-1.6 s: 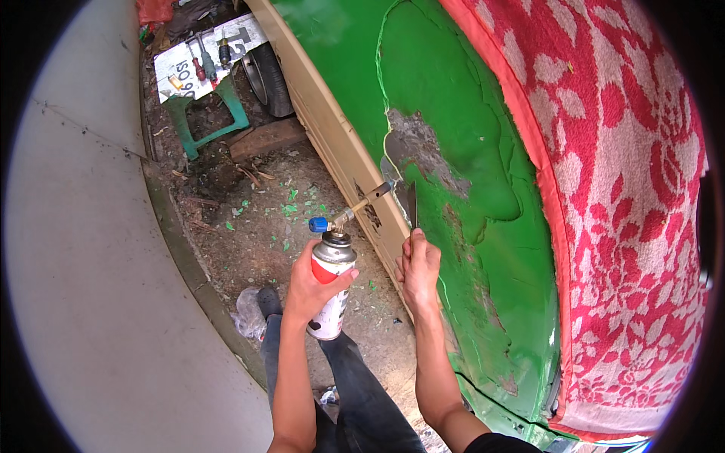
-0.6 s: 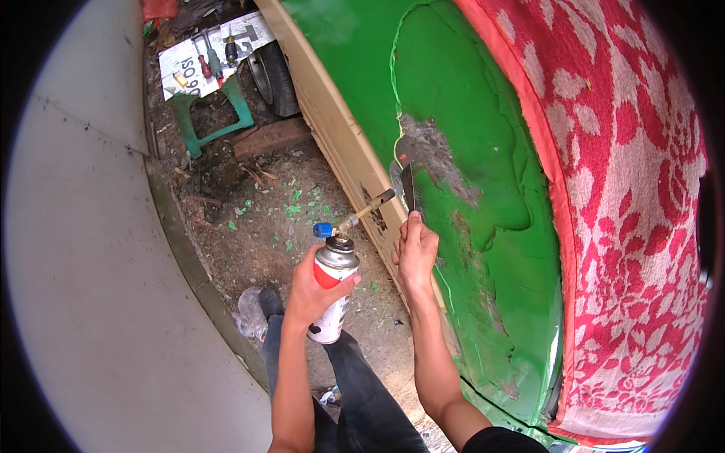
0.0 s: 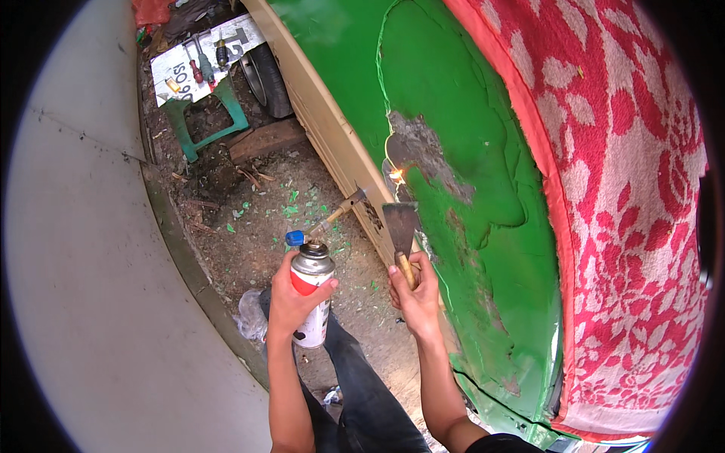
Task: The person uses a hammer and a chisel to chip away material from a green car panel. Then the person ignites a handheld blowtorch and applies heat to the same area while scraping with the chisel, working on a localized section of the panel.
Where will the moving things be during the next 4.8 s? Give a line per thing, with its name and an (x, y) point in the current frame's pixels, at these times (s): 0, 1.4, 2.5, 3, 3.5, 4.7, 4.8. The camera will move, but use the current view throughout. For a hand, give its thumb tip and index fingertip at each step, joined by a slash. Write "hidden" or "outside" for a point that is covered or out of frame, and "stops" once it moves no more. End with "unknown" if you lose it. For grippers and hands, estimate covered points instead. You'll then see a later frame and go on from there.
gas canister blowtorch: (312, 280) (328, 271) (326, 267) (280, 285) (268, 296) stops
wooden-handled flat scraper: (402, 249) (408, 216) (414, 226) (404, 224) (406, 220) (398, 201) (396, 204)
left hand: (336, 283)/(312, 260) (353, 276)/(330, 250) (351, 274)/(330, 246) (303, 287)/(279, 263) (290, 295)/(268, 275) stops
right hand: (395, 265)/(399, 268) (410, 225)/(398, 235) (407, 236)/(401, 246) (394, 234)/(391, 244) (399, 231)/(395, 241) (397, 209)/(392, 220) (394, 211)/(392, 222)

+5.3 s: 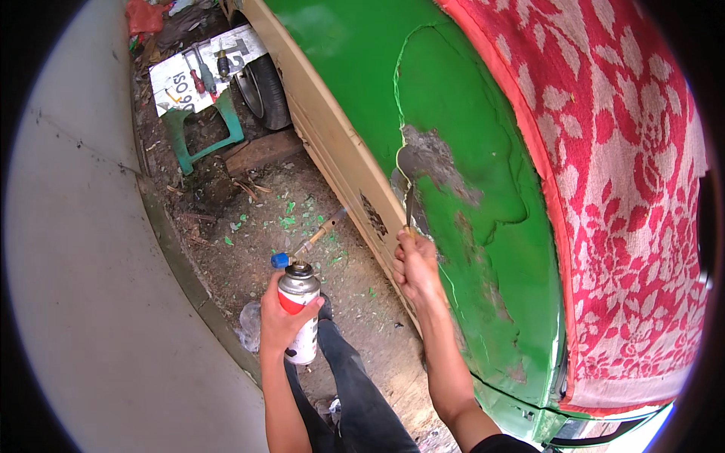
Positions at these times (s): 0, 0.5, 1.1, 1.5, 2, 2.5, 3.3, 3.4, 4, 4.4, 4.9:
gas canister blowtorch: (299, 299) (300, 299) (298, 289) (293, 288) (312, 286) (341, 273) (347, 272) (346, 273) stops
wooden-handled flat scraper: (409, 222) (406, 222) (402, 214) (392, 198) (423, 253) (424, 257) (423, 234) (418, 225) (416, 221) (416, 228) (408, 216)
left hand: (323, 301)/(299, 278) (325, 301)/(302, 280) (323, 293)/(300, 270) (319, 292)/(293, 270) (336, 290)/(312, 266) (366, 277)/(344, 256) (372, 275)/(349, 255) (371, 276)/(348, 255) stops
right hand: (404, 230)/(404, 240) (403, 227)/(401, 239) (399, 217)/(399, 231) (389, 205)/(387, 216) (429, 258)/(413, 268) (431, 268)/(416, 272) (424, 243)/(417, 255) (419, 234)/(413, 246) (417, 232)/(409, 244) (414, 239)/(405, 248) (409, 226)/(402, 236)

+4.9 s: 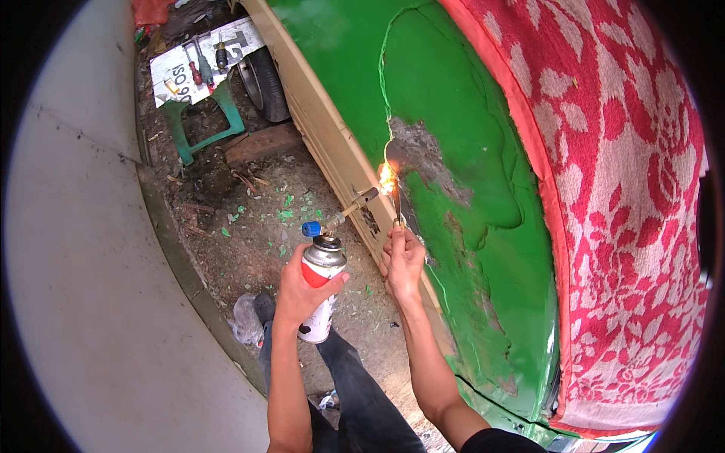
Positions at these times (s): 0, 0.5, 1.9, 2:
gas canister blowtorch: (322, 272) (318, 271) (253, 321) (250, 321)
wooden-handled flat scraper: (398, 215) (407, 222) (375, 215) (373, 212)
left hand: (347, 279)/(326, 254) (344, 275)/(321, 252) (276, 314)/(245, 300) (274, 316)/(244, 301)
right hand: (397, 226)/(390, 236) (402, 235)/(397, 246) (365, 217)/(364, 229) (363, 219)/(363, 231)

